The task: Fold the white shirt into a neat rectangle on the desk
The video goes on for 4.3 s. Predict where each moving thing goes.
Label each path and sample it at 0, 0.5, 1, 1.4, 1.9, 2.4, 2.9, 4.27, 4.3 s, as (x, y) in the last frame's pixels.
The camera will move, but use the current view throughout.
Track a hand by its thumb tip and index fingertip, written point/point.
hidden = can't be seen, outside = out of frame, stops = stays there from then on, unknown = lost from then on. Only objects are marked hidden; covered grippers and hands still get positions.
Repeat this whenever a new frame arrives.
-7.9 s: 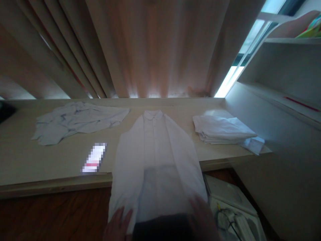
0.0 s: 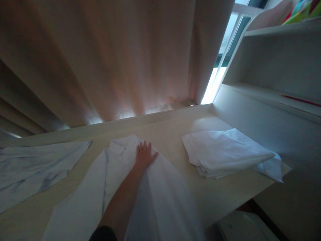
white collared shirt: (131, 204) (134, 212) (129, 206) (130, 197) (129, 204) (127, 210) (127, 216) (134, 237) (134, 238)
left hand: (157, 152)/(150, 143) (134, 157)/(128, 148) (108, 163)/(103, 156) (116, 158)/(111, 150) (117, 160)/(113, 152) (102, 181)/(96, 171) (105, 188)/(99, 177) outside/(127, 218) outside/(127, 218)

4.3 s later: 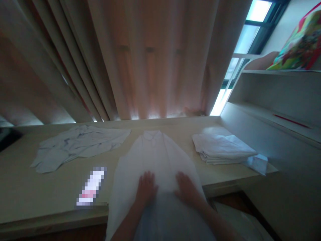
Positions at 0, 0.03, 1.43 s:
left hand: (157, 186)/(154, 175) (156, 186)/(153, 175) (155, 173)/(154, 177)
right hand: (177, 192)/(177, 176) (177, 192)/(177, 177) (188, 213)/(181, 201)

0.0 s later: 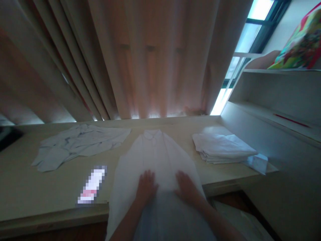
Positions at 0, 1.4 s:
left hand: (157, 185)/(154, 174) (155, 172)/(155, 176)
right hand: (177, 191)/(177, 176) (188, 212)/(181, 200)

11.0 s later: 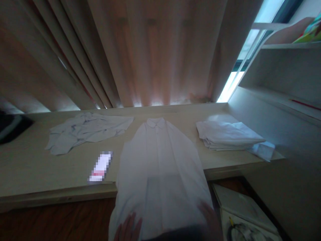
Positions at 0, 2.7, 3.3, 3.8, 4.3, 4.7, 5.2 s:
white collared shirt: (160, 174) (161, 167) (161, 167) (152, 155) (155, 151) (157, 152) (157, 152)

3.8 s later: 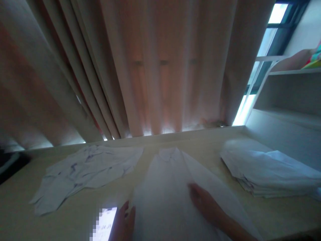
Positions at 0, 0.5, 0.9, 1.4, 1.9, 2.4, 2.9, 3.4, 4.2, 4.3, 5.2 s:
white collared shirt: (173, 209) (173, 198) (176, 199) (177, 200) (176, 200) (176, 202) (176, 201) (173, 199) (179, 214) (180, 216) (181, 219)
left hand: (131, 206)/(130, 202) (134, 190)/(133, 189) (134, 191)/(134, 191) (134, 192)/(134, 194) (137, 196)/(136, 189) (151, 203)/(145, 190) (151, 200)/(146, 189) (150, 205)/(145, 193) (157, 209)/(151, 198) stops
right hand: (194, 196)/(188, 188) (161, 158)/(159, 156) (157, 158)/(155, 156) (154, 157)/(152, 158) (151, 157)/(152, 157) (146, 169)/(148, 168) (198, 179)/(197, 170) (198, 182)/(196, 173) (199, 194)/(198, 182) stops

